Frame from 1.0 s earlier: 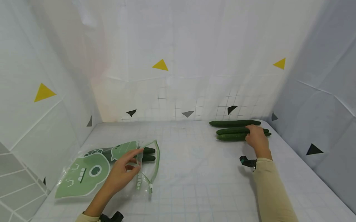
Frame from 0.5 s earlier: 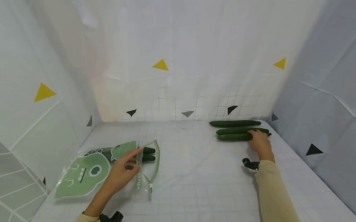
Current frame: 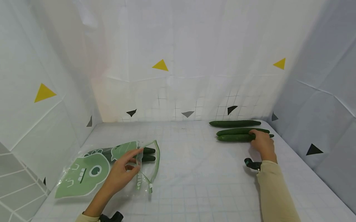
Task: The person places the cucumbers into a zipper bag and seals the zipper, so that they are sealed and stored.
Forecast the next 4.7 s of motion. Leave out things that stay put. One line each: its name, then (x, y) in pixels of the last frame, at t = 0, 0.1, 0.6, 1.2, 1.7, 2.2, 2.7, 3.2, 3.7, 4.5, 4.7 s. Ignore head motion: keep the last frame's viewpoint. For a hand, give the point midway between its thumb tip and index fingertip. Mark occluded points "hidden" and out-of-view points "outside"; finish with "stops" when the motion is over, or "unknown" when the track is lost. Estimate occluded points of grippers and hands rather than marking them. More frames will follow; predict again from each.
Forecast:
long green cucumber: (243, 138) (243, 138) (244, 138) (244, 138) (246, 142) (247, 145) (246, 147) (246, 147) (246, 146) (243, 139) (241, 139)
right hand: (256, 137) (257, 138) (258, 138) (267, 142) (269, 148) (269, 153) (272, 158) (274, 159) (273, 156) (268, 149) (266, 147)

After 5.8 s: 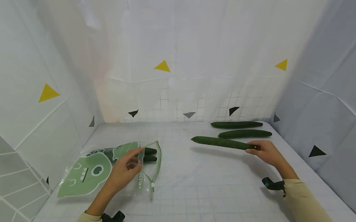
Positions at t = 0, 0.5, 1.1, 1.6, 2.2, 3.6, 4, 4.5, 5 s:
long green cucumber: (225, 143) (219, 144) (213, 145) (206, 147) (198, 151) (168, 161) (162, 163) (155, 164) (151, 167)
right hand: (249, 148) (244, 149) (238, 149) (231, 151) (223, 155) (194, 165) (187, 167) (181, 168) (177, 171)

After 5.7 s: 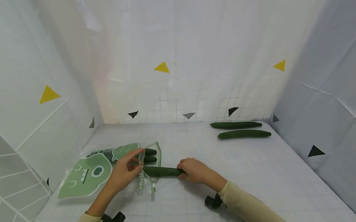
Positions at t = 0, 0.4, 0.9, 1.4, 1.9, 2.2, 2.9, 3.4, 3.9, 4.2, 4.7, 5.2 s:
long green cucumber: (152, 171) (152, 169) (150, 162) (144, 162) (138, 161) (134, 161) (128, 161) (125, 161) (126, 161) stops
right hand: (183, 177) (178, 174) (173, 170) (164, 168) (158, 166) (155, 166) (148, 169) (146, 168) (154, 166) (158, 166) (169, 162) (196, 146)

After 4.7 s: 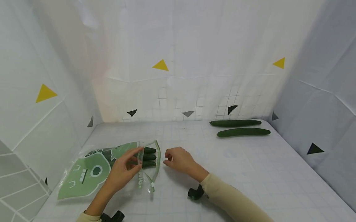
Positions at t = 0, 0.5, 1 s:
right hand: (168, 161) (195, 144) (231, 131)

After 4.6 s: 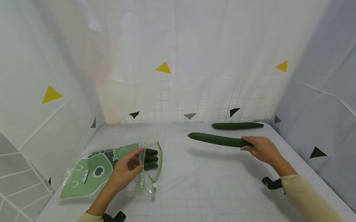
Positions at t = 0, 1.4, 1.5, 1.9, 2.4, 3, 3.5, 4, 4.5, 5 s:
curved green cucumber: (221, 141) (188, 155) (187, 155) (178, 160) (169, 164) (160, 169) (155, 171) (158, 173) (159, 173) (152, 171)
right hand: (245, 144) (215, 156) (214, 157) (206, 159) (197, 161) (188, 166) (181, 170) (183, 173) (183, 175) (174, 171)

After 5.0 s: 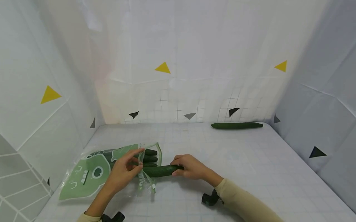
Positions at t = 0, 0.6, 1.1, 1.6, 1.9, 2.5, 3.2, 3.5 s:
curved green cucumber: (152, 171) (140, 170) (134, 170) (127, 169) stops
right hand: (174, 172) (160, 170) (153, 172) (149, 171) (149, 171) (156, 171) (189, 149) (205, 139)

